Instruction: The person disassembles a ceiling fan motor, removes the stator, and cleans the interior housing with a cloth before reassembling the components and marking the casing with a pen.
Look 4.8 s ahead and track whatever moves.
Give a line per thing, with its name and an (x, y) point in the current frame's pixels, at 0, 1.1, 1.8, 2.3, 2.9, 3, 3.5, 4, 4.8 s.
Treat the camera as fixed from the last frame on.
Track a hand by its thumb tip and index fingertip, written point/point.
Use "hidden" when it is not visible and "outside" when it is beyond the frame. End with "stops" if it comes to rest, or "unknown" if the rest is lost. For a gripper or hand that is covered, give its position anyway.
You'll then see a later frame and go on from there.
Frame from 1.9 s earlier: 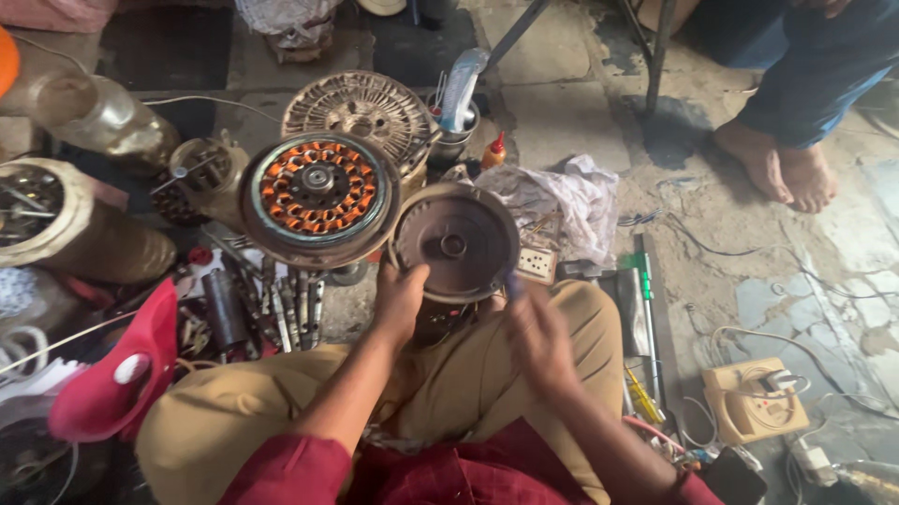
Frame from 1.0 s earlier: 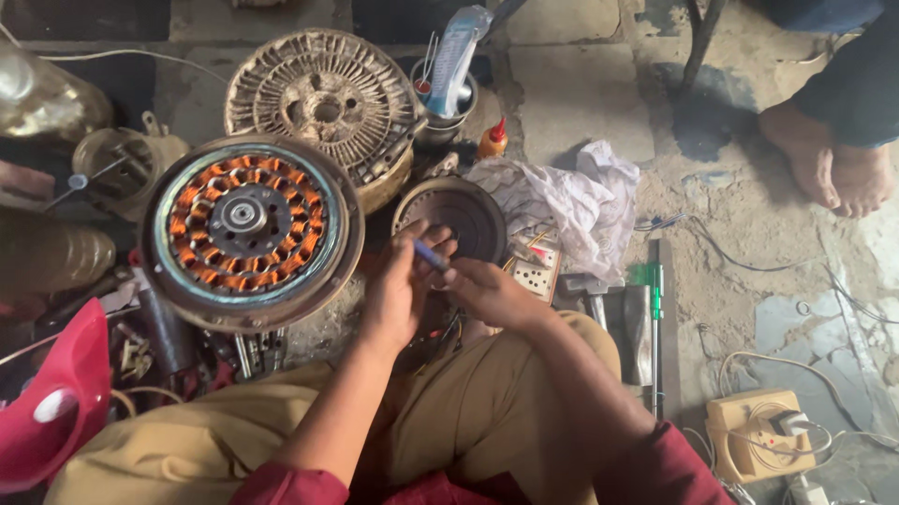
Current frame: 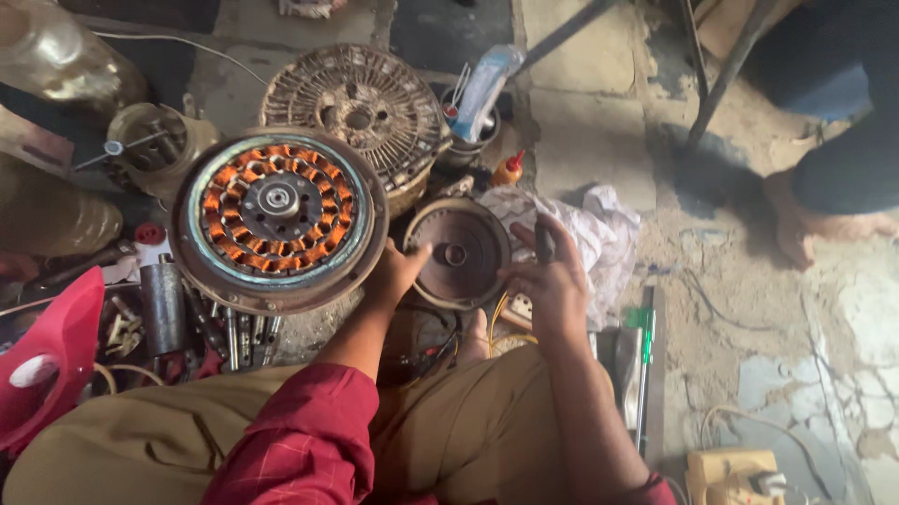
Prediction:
round black fan motor cover: (455, 254) (511, 323) (509, 325) stops
blue marker pen: (544, 243) (547, 312) (536, 308) (542, 308) (552, 310) (548, 308) (541, 304) (596, 315) (541, 303)
left hand: (427, 246)/(394, 238) (463, 339)/(458, 302) (463, 342)/(461, 308) (463, 342)/(461, 306) (463, 344)/(455, 304) (462, 343)/(457, 307) stops
right hand: (529, 258)/(538, 219) (537, 312)/(545, 289) (524, 308)/(531, 286) (531, 309)/(538, 287) (541, 311)/(549, 289) (538, 308)/(546, 286) (532, 306)/(542, 283) (581, 307)/(592, 286) (530, 301)/(542, 283)

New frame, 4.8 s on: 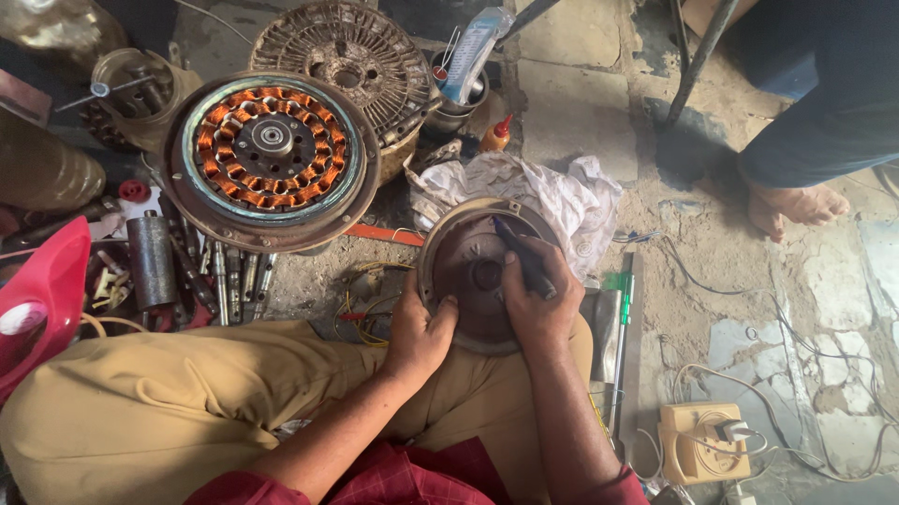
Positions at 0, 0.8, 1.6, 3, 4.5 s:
blue marker pen: (524, 258) (523, 259) (528, 260) (538, 274) (539, 281)
right hand: (513, 256)/(525, 239) (513, 257)/(523, 241) (517, 258)/(527, 242) (527, 267)/(536, 253) (527, 272)/(532, 264)

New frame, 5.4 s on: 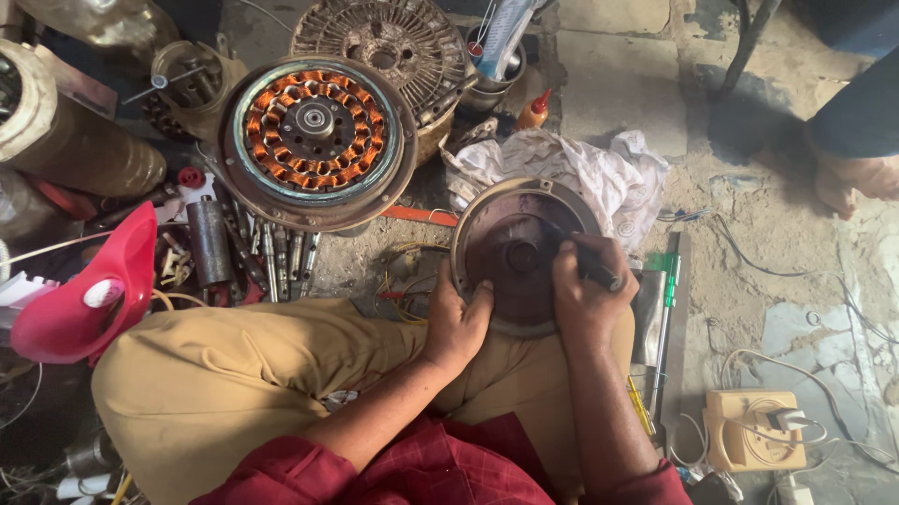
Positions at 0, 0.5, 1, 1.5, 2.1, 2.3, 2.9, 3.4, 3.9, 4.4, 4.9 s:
round black fan motor cover: (524, 257) (516, 244) (468, 185) (459, 196) stops
blue marker pen: (586, 262) (639, 240) (590, 159) (541, 197) (506, 230) (507, 222) (495, 211) (489, 206) (488, 208) (482, 231) (484, 235)
left hand: (486, 284)/(480, 254) (475, 268)/(468, 245) (441, 210)/(432, 202) (422, 246)/(420, 228) (454, 259)/(457, 237) (454, 253)/(457, 231) (446, 247)/(449, 229) (435, 222)/(458, 219) (444, 224)/(437, 218) (424, 209)/(421, 209) (445, 202)/(441, 200)
right hand: (566, 247)/(572, 240) (627, 233)/(638, 223) (584, 171)/(588, 164) (518, 203)/(520, 212) (505, 205)/(506, 221) (515, 200)/(512, 215) (518, 193)/(514, 212) (505, 199)/(508, 212) (501, 205)/(493, 221) (472, 240)/(477, 227) (474, 238)/(478, 231)

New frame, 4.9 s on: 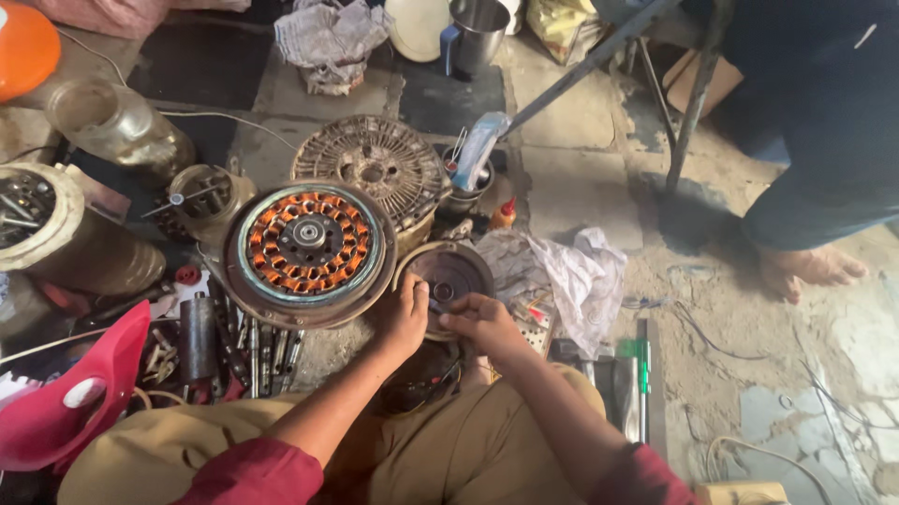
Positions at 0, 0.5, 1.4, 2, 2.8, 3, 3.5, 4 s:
round black fan motor cover: (444, 289) (452, 288) (442, 299) (441, 301) (416, 366) (417, 393) (404, 370) (320, 275)
blue marker pen: (458, 316) (503, 266) (488, 270) stops
left hand: (426, 283)/(422, 281) (419, 223)/(418, 207) (40, 304)/(22, 296) (258, 426)/(247, 398) (337, 413)/(344, 384) (354, 421)/(363, 399) (334, 442)/(330, 407) (225, 286)/(212, 272)
right hand: (453, 315)/(457, 308) (492, 284)/(509, 265) (431, 361)/(426, 328) (454, 295)/(456, 277) (498, 343)/(460, 311) (502, 355)/(457, 334) (484, 350)/(432, 330) (407, 250)/(415, 220)

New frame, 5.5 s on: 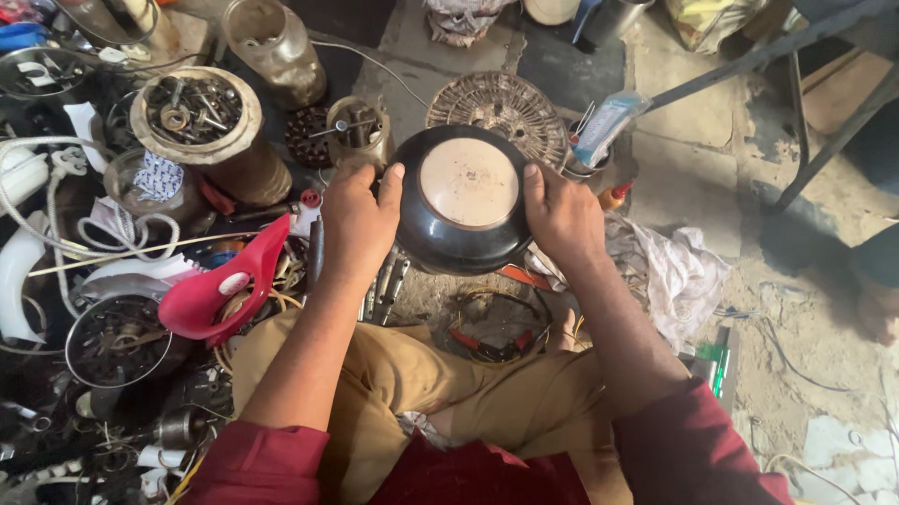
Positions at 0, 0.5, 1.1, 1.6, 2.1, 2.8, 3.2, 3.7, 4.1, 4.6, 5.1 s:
steel hammer: hidden hidden hidden hidden hidden (752, 358) (630, 190) (606, 191) (618, 187) (601, 165) (597, 172)
left hand: (398, 168)/(381, 176) (429, 164)/(400, 132) (418, 152)/(411, 130) (487, 187)/(450, 127) (464, 161)/(446, 130) (440, 151)/(435, 127) (437, 157)/(433, 131) (438, 155)/(432, 127) stops
right hand: (532, 168)/(532, 174) (502, 170)/(522, 134) (506, 169)/(527, 134) (523, 175)/(543, 142) (681, 358)/(673, 359) (717, 336)/(736, 341) (578, 194)/(600, 164) (549, 191)/(541, 162) (565, 182)/(559, 160) (550, 170)/(546, 142) (543, 171)/(539, 142)

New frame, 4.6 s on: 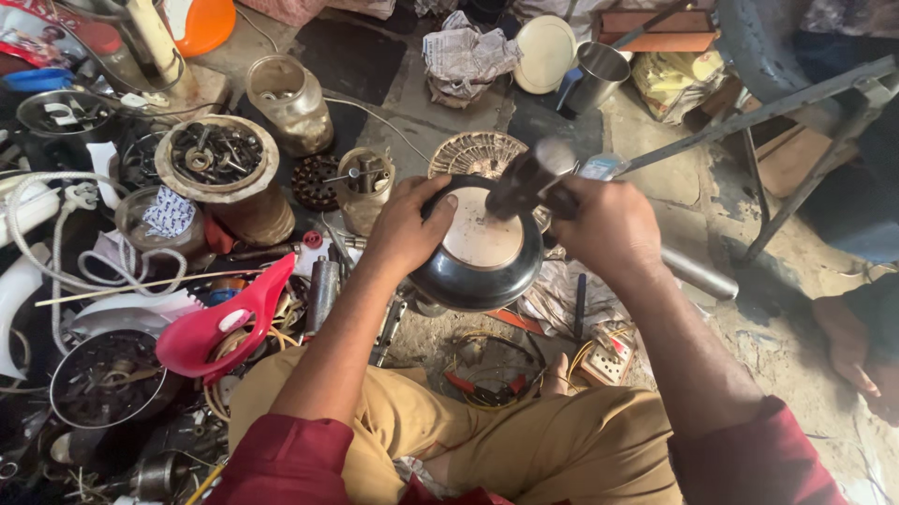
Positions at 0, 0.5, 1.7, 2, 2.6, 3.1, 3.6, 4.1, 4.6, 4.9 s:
steel hammer: (601, 219) (599, 224) (589, 229) (581, 249) (576, 253) (630, 317) (611, 312) (623, 308) (634, 207) (583, 186)
left hand: (452, 201)/(444, 177) (450, 203)/(444, 179) (451, 204)/(445, 180) (451, 204)/(444, 181) (453, 208)/(446, 183) (456, 207)/(430, 188) (444, 209)/(429, 200) (473, 205)/(438, 182) (468, 228)/(424, 205) (463, 230)/(416, 208)
right hand: (556, 221)/(553, 197) (550, 222)/(547, 197) (552, 227)/(556, 205) (539, 241)/(539, 220) (542, 250)/(550, 229) (604, 321)/(616, 303) (576, 314)/(575, 293) (585, 309)/(585, 293) (602, 212)/(628, 185) (534, 186)/(535, 148)

